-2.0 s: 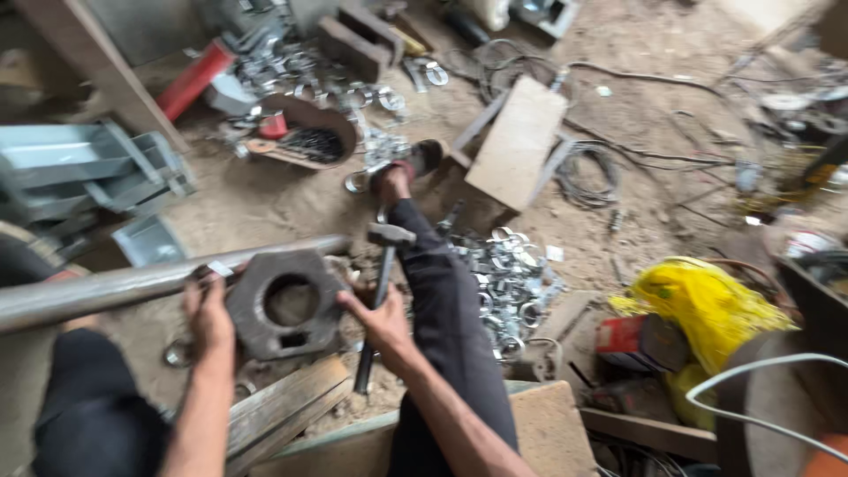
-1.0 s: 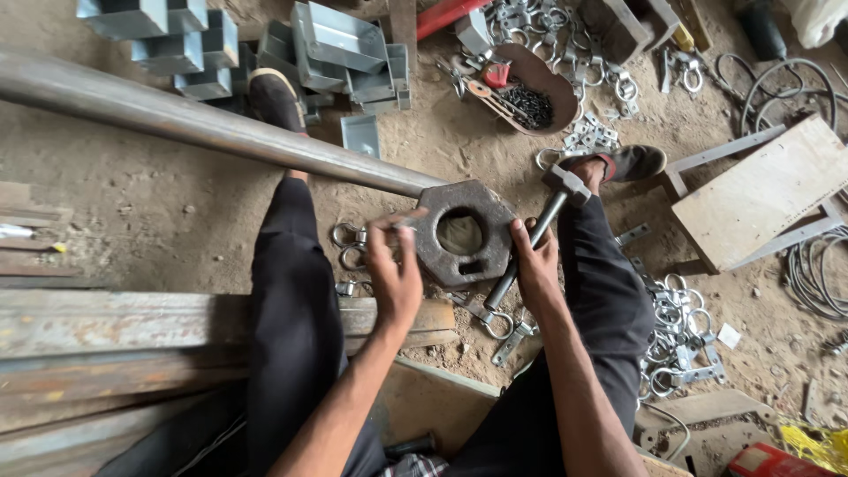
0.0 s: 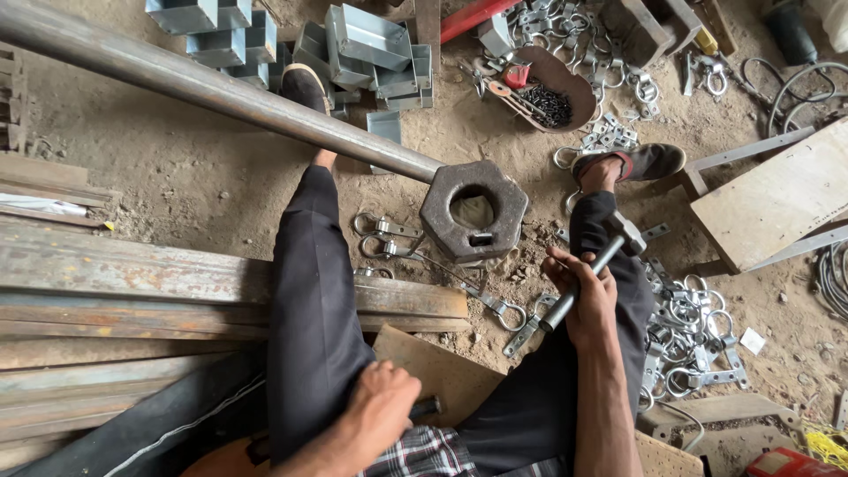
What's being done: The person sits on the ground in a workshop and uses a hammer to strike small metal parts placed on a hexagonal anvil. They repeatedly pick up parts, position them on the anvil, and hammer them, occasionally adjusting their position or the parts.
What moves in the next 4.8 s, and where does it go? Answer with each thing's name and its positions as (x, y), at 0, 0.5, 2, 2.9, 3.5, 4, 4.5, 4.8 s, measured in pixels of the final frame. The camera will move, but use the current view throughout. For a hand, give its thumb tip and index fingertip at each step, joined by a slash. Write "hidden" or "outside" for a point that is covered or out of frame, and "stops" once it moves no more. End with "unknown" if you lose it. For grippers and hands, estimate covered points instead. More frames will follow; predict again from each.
steel-handled hammer: (594, 270) (595, 263) (605, 260) (602, 256) (601, 258) (600, 259) (607, 289) (685, 305)
dark steel bolt punch: (420, 408) (446, 337) (543, 236) (509, 194) (514, 200) (517, 201) (536, 232) (532, 222)
left hand: (408, 408)/(405, 394) (447, 339)/(437, 336) (525, 241)/(537, 229) (513, 217)/(505, 199) (512, 225)/(507, 199) (517, 228)/(510, 205) (520, 230)/(528, 218) (520, 235)/(522, 214)
right hand: (575, 256)/(584, 259) (573, 257)/(579, 260) (588, 250)/(592, 253) (589, 250)/(590, 252) (589, 249)/(589, 252) (589, 251)/(588, 255) (611, 294)/(584, 314) (645, 326)/(629, 324)

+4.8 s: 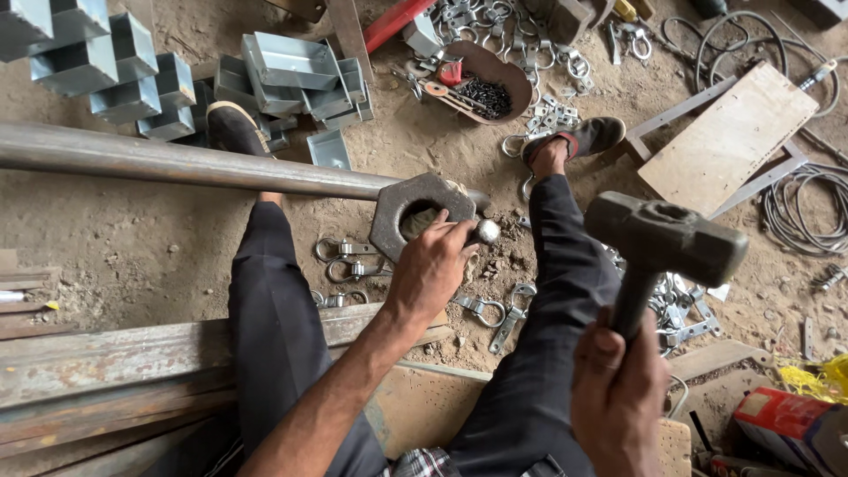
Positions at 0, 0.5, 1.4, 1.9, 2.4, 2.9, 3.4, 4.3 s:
steel-handled hammer: (636, 298) (612, 276) (575, 267) (573, 292) (508, 310) (482, 306) (504, 302) (534, 236)
dark steel bolt punch: (478, 233) (476, 233) (452, 226) (431, 237) (427, 243) (425, 241) (434, 239) (443, 237)
left hand: (471, 244)/(470, 223) (470, 241)/(466, 221) (455, 243)/(448, 226) (449, 247)/(436, 223) (443, 257)/(432, 236) (436, 258)/(425, 247) (446, 253)/(438, 241) (452, 246)/(438, 229)
right hand: (601, 328)/(587, 325) (579, 315)/(570, 314) (552, 301)/(547, 301) (581, 304)/(551, 320) (511, 313)/(494, 331) (493, 302)/(480, 328) (506, 301)/(494, 323) (518, 270)/(521, 275)

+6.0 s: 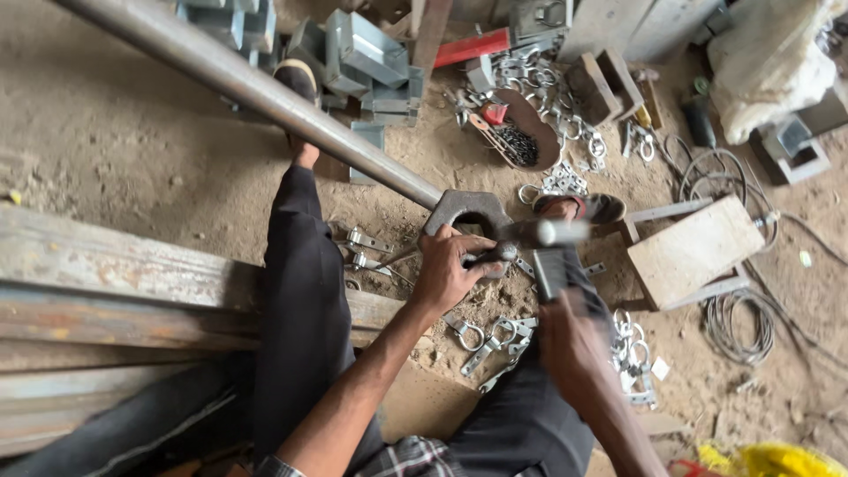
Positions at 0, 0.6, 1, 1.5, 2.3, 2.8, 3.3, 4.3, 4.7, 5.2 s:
steel-handled hammer: (551, 289) (579, 400) (589, 389) (589, 386) (596, 384) (593, 381) (589, 382) (568, 276) (527, 291) (548, 281)
dark steel bolt punch: (493, 253) (507, 252) (461, 241) (451, 404) (424, 415) stops
left hand: (501, 271)/(491, 251) (514, 227)/(506, 265) (451, 203)/(454, 246) (458, 416)/(451, 412) (490, 275)/(483, 260) (482, 265)/(480, 247) (490, 285)/(480, 260) (483, 291)/(477, 259) stops
right hand: (555, 308)/(564, 307) (587, 410)/(559, 418) (601, 396)/(572, 402) (599, 392)/(573, 400) (602, 387)/(575, 397) (599, 384)/(573, 396) (588, 380)/(570, 400) (569, 298)/(563, 306) (520, 301)/(517, 315) (536, 303)/(529, 301)

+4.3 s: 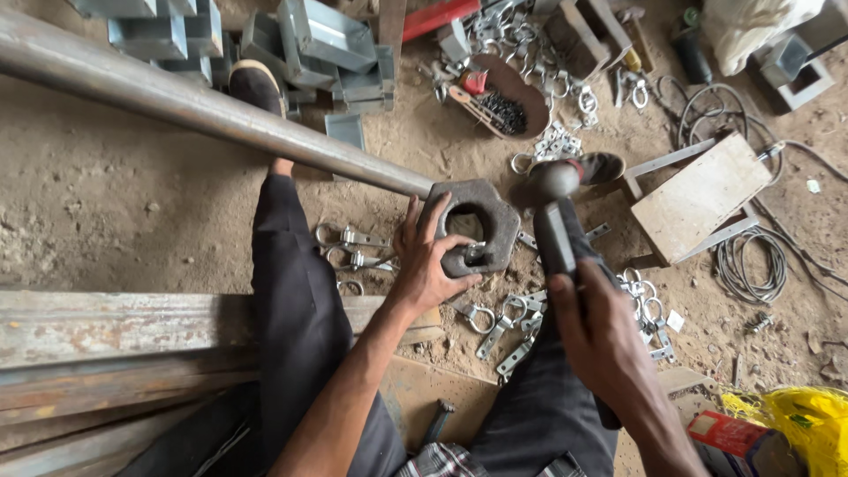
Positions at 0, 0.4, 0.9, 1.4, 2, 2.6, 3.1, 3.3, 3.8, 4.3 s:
steel-handled hammer: (564, 265) (523, 284) (545, 274) (560, 279) (554, 278) (542, 280) (561, 273) (515, 290) (505, 293) (550, 293)
small metal bracket with hole: (474, 250) (471, 256) (474, 256) (474, 257) (473, 252) (472, 251) (472, 250) (471, 246) (468, 246) (467, 235)
left hand: (477, 285)/(466, 252) (474, 287)/(462, 254) (476, 287)/(465, 253) (477, 288)/(464, 253) (475, 284)/(461, 250) (473, 284)/(461, 250) (475, 283)/(461, 248) (474, 282)/(462, 240) (474, 281)/(461, 232) (470, 277)/(454, 221)
right hand: (569, 290)/(563, 296) (518, 297)/(516, 309) (535, 301)/(527, 296) (556, 303)/(554, 299) (553, 301)/(548, 302) (534, 302)/(532, 297) (555, 300)/(554, 296) (511, 305)/(514, 313) (499, 311)/(510, 309) (540, 324)/(559, 298)

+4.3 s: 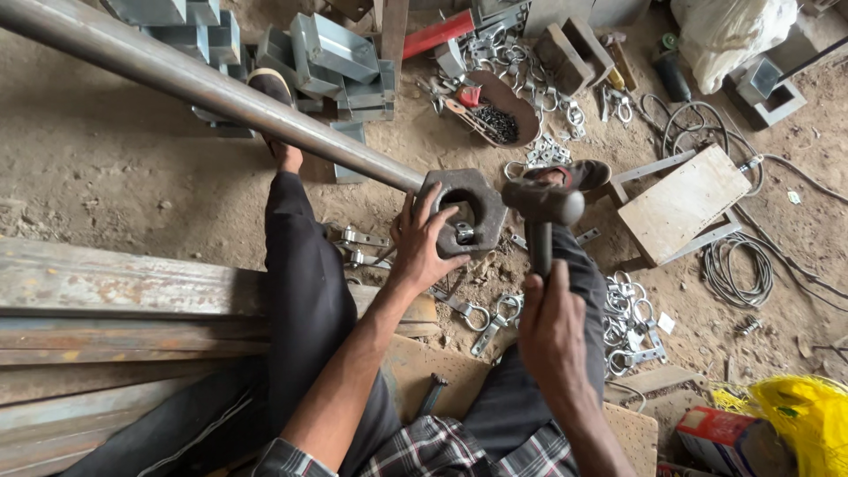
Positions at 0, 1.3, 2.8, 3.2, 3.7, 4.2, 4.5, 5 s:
steel-handled hammer: (541, 262) (574, 343) (557, 352) (560, 342) (557, 318) (561, 323) (547, 326) (554, 247)
small metal bracket with hole: (464, 233) (464, 233) (451, 236) (464, 225) (477, 224) (478, 232) (485, 234) (489, 222)
left hand: (470, 265)/(454, 211) (445, 208)/(449, 204) (493, 275)/(484, 238) (491, 242)/(481, 212) (492, 230)/(475, 202) (501, 240)/(480, 225) (503, 240)/(480, 220) (496, 278)/(459, 225)
right hand: (532, 289)/(549, 269) (578, 335)/(554, 347) (559, 339)/(541, 361) (564, 334)/(543, 353) (557, 317)/(539, 338) (562, 313)/(548, 337) (546, 326)/(531, 341) (550, 269)/(570, 257)

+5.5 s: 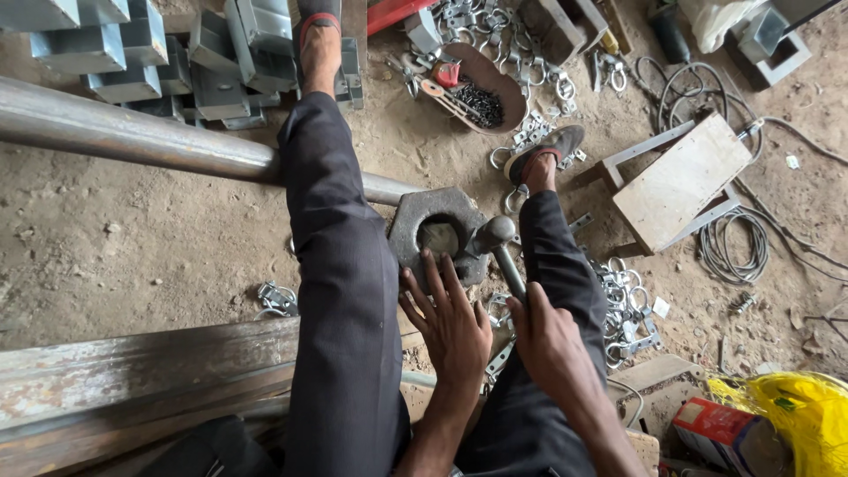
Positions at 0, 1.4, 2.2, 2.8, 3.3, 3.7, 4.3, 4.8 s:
steel-handled hammer: (517, 285) (559, 328) (620, 460) hidden hidden hidden hidden hidden
small metal bracket with hole: (474, 244) (474, 244) (479, 251) (509, 329) (511, 340) hidden hidden hidden
left hand: (481, 302)/(442, 257) (479, 267)/(455, 243) (482, 261)/(472, 258) (511, 335)/(514, 316) (471, 273)/(471, 262) (473, 272)/(474, 263) (418, 222)/(435, 197) (402, 220)/(426, 195)
right hand: (516, 305)/(526, 299) (571, 340)/(548, 361) (608, 421)/(603, 413) (510, 349)/(509, 343) (516, 343)/(509, 343) (619, 239)/(612, 231) (555, 248)/(537, 251) (564, 273)/(555, 258)

